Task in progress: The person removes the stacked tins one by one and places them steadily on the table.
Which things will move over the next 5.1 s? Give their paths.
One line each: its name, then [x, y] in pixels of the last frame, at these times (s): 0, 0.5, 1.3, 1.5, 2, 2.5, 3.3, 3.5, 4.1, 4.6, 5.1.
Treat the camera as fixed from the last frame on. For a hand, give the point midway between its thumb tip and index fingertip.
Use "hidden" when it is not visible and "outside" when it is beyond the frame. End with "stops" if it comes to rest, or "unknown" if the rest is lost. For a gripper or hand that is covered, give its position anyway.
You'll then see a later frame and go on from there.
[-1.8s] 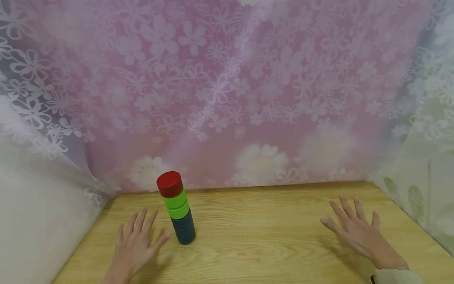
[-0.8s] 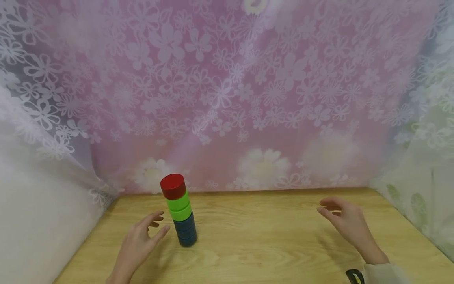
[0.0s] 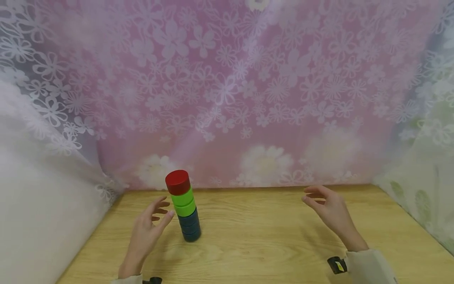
left hand: [176, 202] [183, 199] [183, 196] stops
right hand: [306, 193] [294, 190] [262, 186] [258, 186] [247, 186] [236, 186] [213, 185] [209, 184] [195, 182] [187, 181] [182, 182]

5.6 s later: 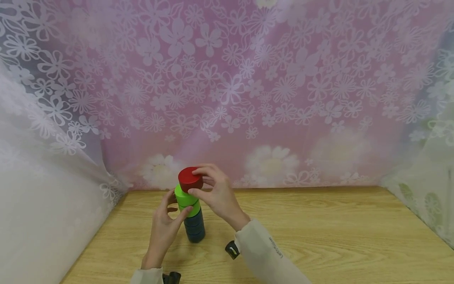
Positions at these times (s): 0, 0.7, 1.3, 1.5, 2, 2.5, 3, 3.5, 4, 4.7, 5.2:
red round tin: [190, 180] [206, 181] [214, 185] [218, 186] [225, 192] [228, 195] [235, 198] [239, 201] [240, 205] [242, 207] [243, 210]
right hand: [195, 182] [210, 183] [219, 187] [222, 189] [230, 194] [233, 197] [239, 200] [242, 204] [244, 207] [246, 210] [248, 213]

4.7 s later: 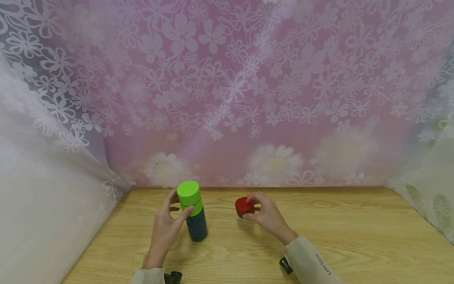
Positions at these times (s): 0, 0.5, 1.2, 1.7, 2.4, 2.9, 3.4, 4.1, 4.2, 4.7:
red round tin: [245, 207] [246, 210] [247, 217] stops
right hand: [249, 209] [250, 213] [253, 220] [253, 219] [248, 198] [237, 193] [223, 191] [203, 194] [202, 194] [199, 193]

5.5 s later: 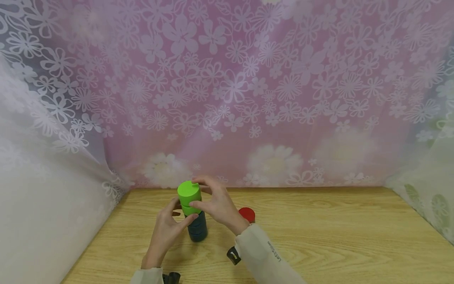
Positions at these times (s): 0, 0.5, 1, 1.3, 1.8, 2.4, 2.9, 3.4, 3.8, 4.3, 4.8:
green round tin: [189, 193] [189, 193] [195, 191] [199, 189] [212, 190] [224, 190] [231, 192] [241, 195] [246, 196] [251, 198] [256, 200]
right hand: [195, 192] [193, 195] [200, 193] [204, 192] [217, 192] [229, 192] [236, 196] [245, 198] [250, 200] [255, 202] [260, 203]

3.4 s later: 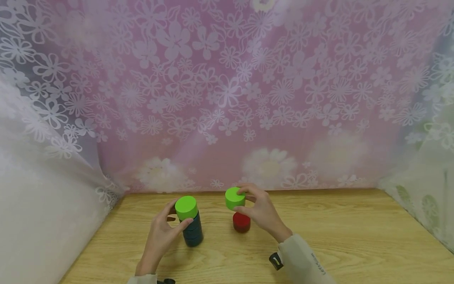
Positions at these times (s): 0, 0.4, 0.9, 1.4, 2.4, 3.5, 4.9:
green round tin: [236, 199] [241, 200] [245, 202] [251, 203] [258, 210] [260, 220] [258, 224]
right hand: [239, 201] [245, 203] [250, 205] [255, 206] [263, 213] [265, 222] [262, 218]

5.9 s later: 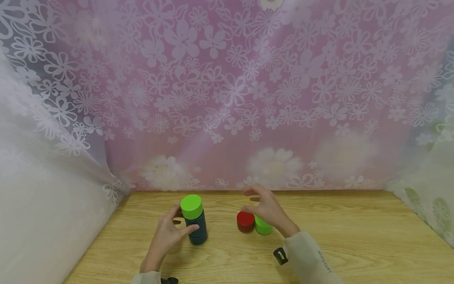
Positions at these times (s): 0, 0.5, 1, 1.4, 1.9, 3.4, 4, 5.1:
green round tin: [192, 207] [192, 207] [192, 207] [192, 207] [191, 206] [191, 206] [195, 204] [219, 201]
right hand: [245, 200] [230, 200] [211, 204] [201, 205] [199, 204] [196, 206] [200, 204] [224, 202]

